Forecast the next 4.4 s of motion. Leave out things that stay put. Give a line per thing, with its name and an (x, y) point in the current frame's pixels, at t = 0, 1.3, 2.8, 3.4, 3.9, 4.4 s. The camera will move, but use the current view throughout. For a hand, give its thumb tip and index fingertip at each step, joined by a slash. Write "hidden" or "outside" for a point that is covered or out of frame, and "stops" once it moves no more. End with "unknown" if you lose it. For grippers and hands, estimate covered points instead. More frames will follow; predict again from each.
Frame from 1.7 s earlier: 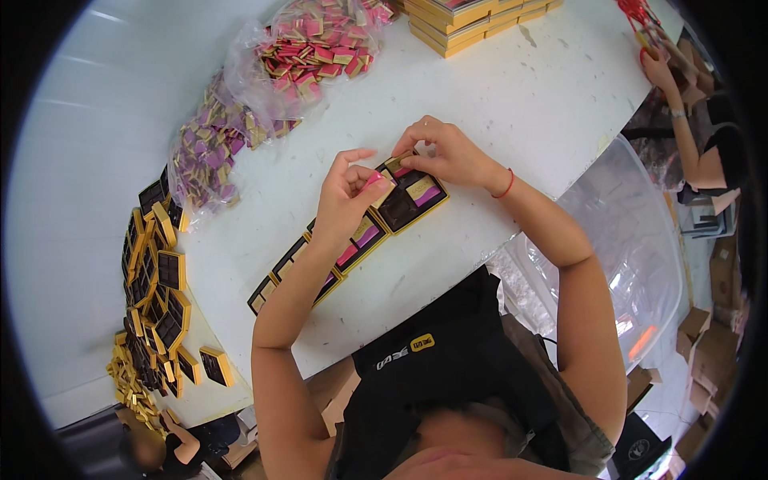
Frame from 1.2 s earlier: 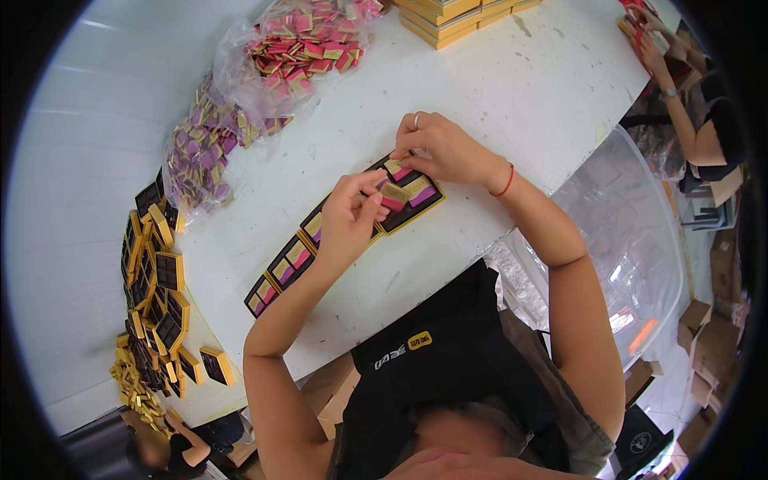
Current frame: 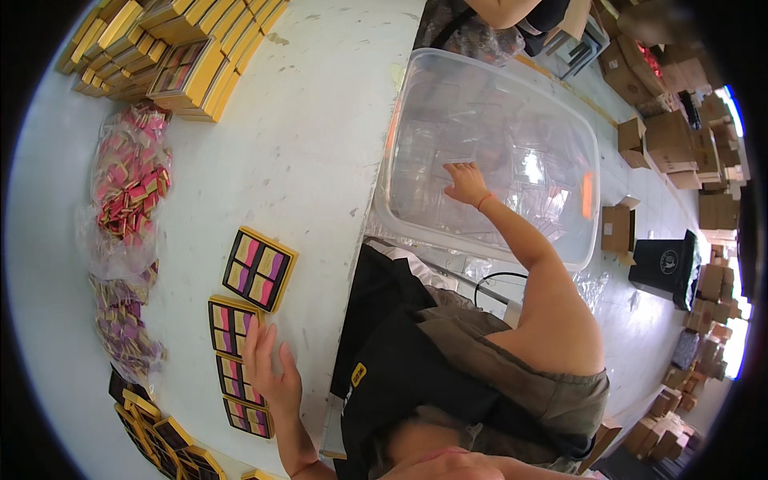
gold box filled with chocolates: (259, 269) (259, 269) (266, 268) (262, 250) (258, 239) (255, 249)
clear plastic lid: hidden (276, 244) (265, 270) (262, 250) (258, 239) (255, 249)
clear plastic lid: hidden (327, 187) (292, 187) (294, 187) (293, 197) (280, 264)
clear plastic lid: hidden (326, 184) (343, 167) (342, 168) (341, 180) (314, 222)
left hand: (280, 345)/(271, 329) (326, 309)/(232, 242) (291, 297)/(239, 247) (296, 269)/(241, 226) (312, 247)/(255, 202) (298, 308)/(227, 255)
right hand: (449, 182)/(446, 166) (292, 213)/(283, 220) (305, 169)/(299, 177) (304, 169)/(302, 177) (303, 183)/(298, 192) (283, 249)/(268, 182)

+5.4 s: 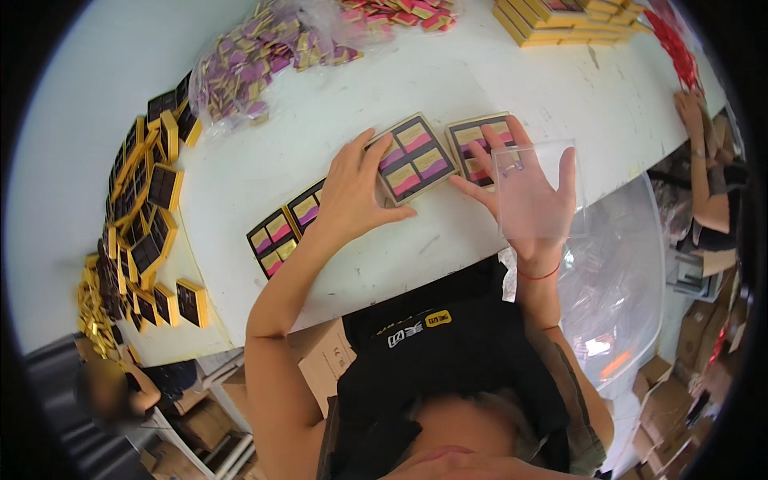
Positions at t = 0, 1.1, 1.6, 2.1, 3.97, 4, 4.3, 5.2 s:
gold box filled with chocolates: (484, 148) (484, 148) (484, 148) (484, 148) (484, 148) (484, 148) (484, 148) (525, 128)
gold box filled with chocolates: (410, 158) (416, 154) (416, 154) (416, 154) (416, 154) (416, 154) (416, 154) (534, 123)
gold box filled with chocolates: (318, 206) (361, 201) (363, 195) (329, 204) (275, 254) (281, 258) (293, 247) (414, 146)
gold box filled with chocolates: (275, 242) (275, 242) (275, 242) (275, 242) hidden hidden (296, 256) (425, 160)
clear plastic lid: (410, 158) (416, 154) (416, 154) (416, 154) (416, 154) (416, 154) (416, 154) (531, 121)
clear plastic lid: (536, 190) (363, 201) (364, 195) (329, 204) (275, 254) (281, 258) (293, 247) (414, 146)
left hand: (409, 216)/(387, 136) (358, 235)/(349, 156) (365, 235)/(339, 151) (365, 286)/(305, 236) (226, 265)/(233, 236) (231, 264)/(241, 237) (274, 258)/(264, 234) (383, 134)/(392, 121)
right hand: (566, 149)/(504, 119) (576, 245)/(593, 230) (584, 264)/(606, 243) (363, 311)/(320, 226) (311, 271)/(243, 232) (308, 278)/(241, 242) (301, 256)/(306, 201) (506, 159)/(544, 113)

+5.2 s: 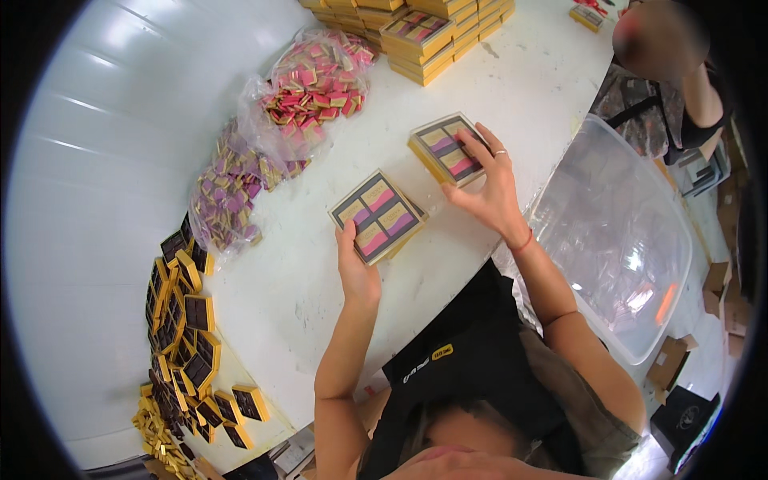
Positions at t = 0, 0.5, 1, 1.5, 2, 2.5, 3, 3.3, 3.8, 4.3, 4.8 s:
gold box filled with chocolates: (445, 160) (387, 202) outside outside hidden hidden hidden hidden hidden hidden hidden
gold box filled with chocolates: (451, 150) (382, 194) outside outside hidden hidden hidden hidden hidden hidden hidden
gold box filled with chocolates: (376, 217) (392, 205) (380, 6) (415, 14) hidden hidden hidden hidden hidden hidden hidden
gold box filled with chocolates: (385, 226) (395, 210) (384, 10) (421, 21) hidden hidden hidden hidden hidden hidden hidden
clear plastic lid: (451, 149) (382, 193) outside outside hidden hidden hidden hidden hidden hidden hidden
gold box with brown tray: (250, 403) (250, 403) (250, 403) (250, 403) (250, 403) (253, 395) (324, 268) (363, 230) (366, 230) (366, 237) (399, 230)
gold box with brown tray: (198, 313) (198, 313) (198, 313) (198, 313) (198, 313) (198, 313) (219, 337) (272, 327) (300, 301) (327, 295) (324, 299)
left hand: (344, 221)/(350, 206) (345, 206)/(366, 183) outside (367, 15)/(402, 11) (380, 13)/(387, 35) (254, 392)/(245, 395) (238, 328)/(216, 335) (314, 332)/(276, 317) (333, 324)/(307, 300) (360, 304)/(328, 292) (355, 321)/(323, 300)
right hand: (445, 193)/(455, 137) (421, 195)/(421, 162) outside outside/(444, 2) outside (361, 198)/(352, 192) (348, 284)/(312, 259) (389, 246)/(351, 221) (389, 252)/(368, 206) (384, 257)/(374, 210) (419, 259)/(404, 212)

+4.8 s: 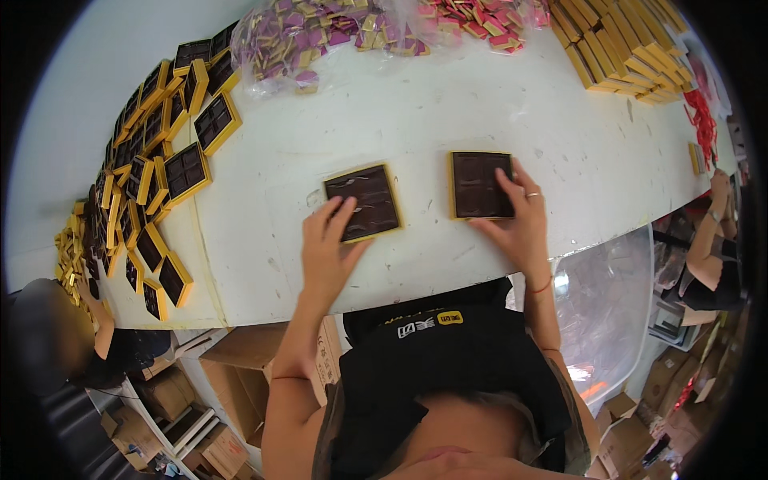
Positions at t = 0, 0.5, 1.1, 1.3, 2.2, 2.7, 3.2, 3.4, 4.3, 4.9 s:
gold box with brown tray: (481, 185) (457, 188) (462, 208) (512, 163) (468, 180) (465, 182) (476, 205) (474, 203) (508, 174) (472, 110)
gold box with brown tray: (362, 203) (383, 210) (380, 211) (349, 213) (421, 152) stops
gold box with brown tray: (174, 280) (174, 280) (174, 280) (174, 280) (282, 232) (298, 218) (343, 229) (357, 186) stops
gold box with brown tray: (186, 172) (186, 172) (186, 172) (186, 172) (186, 172) (186, 172) (186, 172) (186, 172) (312, 222) (307, 229)
plastic bag of purple chocolates: (318, 34) (318, 34) (318, 34) (318, 34) (318, 34) (318, 34) (318, 34) (318, 34) (318, 34) (324, 18)
left hand: (366, 241)/(353, 202) (388, 244)/(376, 206) (389, 247)/(375, 206) (370, 245)/(344, 209) (330, 260)/(299, 246) (322, 243)/(275, 215) (360, 259)/(325, 223) (246, 207)/(221, 187) (339, 238)/(302, 194) (257, 67)/(253, 66)
right hand: (475, 222)/(498, 173) (451, 227)/(475, 175) (482, 255)/(450, 192) (500, 199)/(520, 140) (469, 223)/(484, 164) (463, 224)/(478, 167) (462, 249)/(486, 192) (472, 239)/(500, 172) (494, 226)/(512, 162) (470, 133)/(486, 86)

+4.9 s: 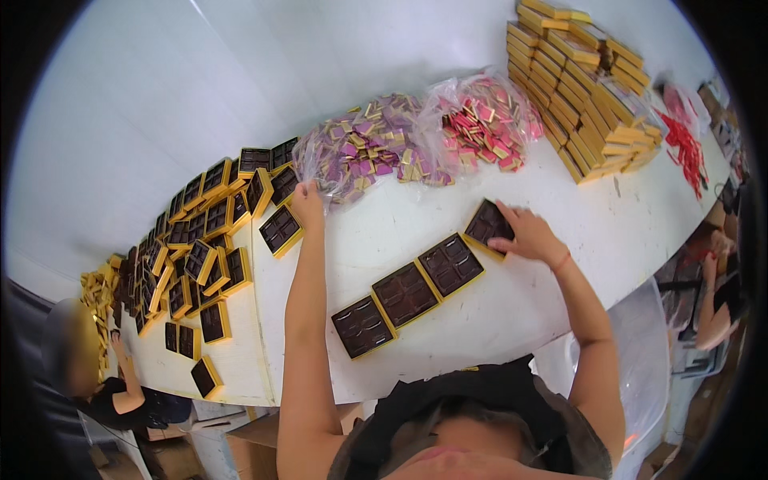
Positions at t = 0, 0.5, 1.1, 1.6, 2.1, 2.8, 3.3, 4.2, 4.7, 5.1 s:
plastic bag of purple chocolates: (370, 144) (382, 134) (380, 143) (374, 157) stops
purple and gold chocolate: hidden hidden hidden hidden (346, 301) (344, 319) (350, 321) (349, 320) (346, 319) hidden
purple and gold chocolate: hidden hidden hidden hidden (405, 218) (379, 325) (376, 310) (371, 329) (372, 331) (377, 333)
left hand: (315, 183)/(311, 180) (324, 121)/(330, 127) (331, 145)/(341, 144) (390, 199)/(380, 188) (346, 298)/(348, 297) (345, 331)/(339, 315) (347, 332)/(345, 317) (353, 339)/(348, 322) (346, 331)/(345, 321) (389, 344)/(365, 304)
right hand: (490, 246)/(501, 205) (386, 130)/(404, 106) (409, 149)/(414, 123) (412, 209)/(402, 195) (409, 225)/(410, 214) (397, 317)/(382, 322) (389, 308)/(376, 291) (390, 341)/(366, 335) (387, 356)/(360, 347) (467, 275)/(458, 222)

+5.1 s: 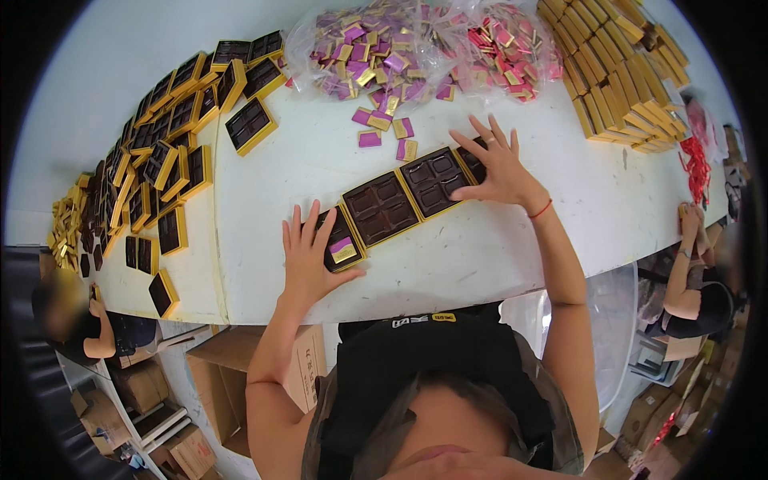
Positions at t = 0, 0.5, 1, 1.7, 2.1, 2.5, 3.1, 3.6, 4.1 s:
gold box with brown tray: (480, 158) (503, 190) stops
gold box with brown tray: (334, 240) (320, 221) stops
purple and gold chocolate: (342, 250) (332, 230) stops
purple and gold chocolate: hidden (399, 128) (394, 120) (364, 190) (370, 195) (364, 193) stops
purple and gold chocolate: (407, 150) (405, 147) (417, 143) (392, 212) (394, 219) stops
purple and gold chocolate: hidden hidden hidden (370, 139) (370, 139) (369, 137) (345, 142) (419, 159) (422, 180)
purple and gold chocolate: hidden hidden hidden (373, 122) (373, 122) (374, 116) (375, 116) (468, 180) (451, 204)
left hand: (354, 263)/(332, 215) (394, 137)/(400, 123) (398, 134)/(395, 119) (354, 195)/(359, 184) (376, 226)/(365, 192) (379, 143)/(371, 132) (343, 129)/(344, 127) (413, 162)/(421, 145) (418, 188)/(415, 172)
right hand: (452, 199)/(452, 137) (404, 154)/(423, 136) (425, 153)/(423, 134) (401, 212)/(396, 203) (406, 240)/(398, 217) (371, 126)/(373, 121) (380, 123)/(369, 110) (477, 187)/(472, 172) (462, 205)/(459, 198)

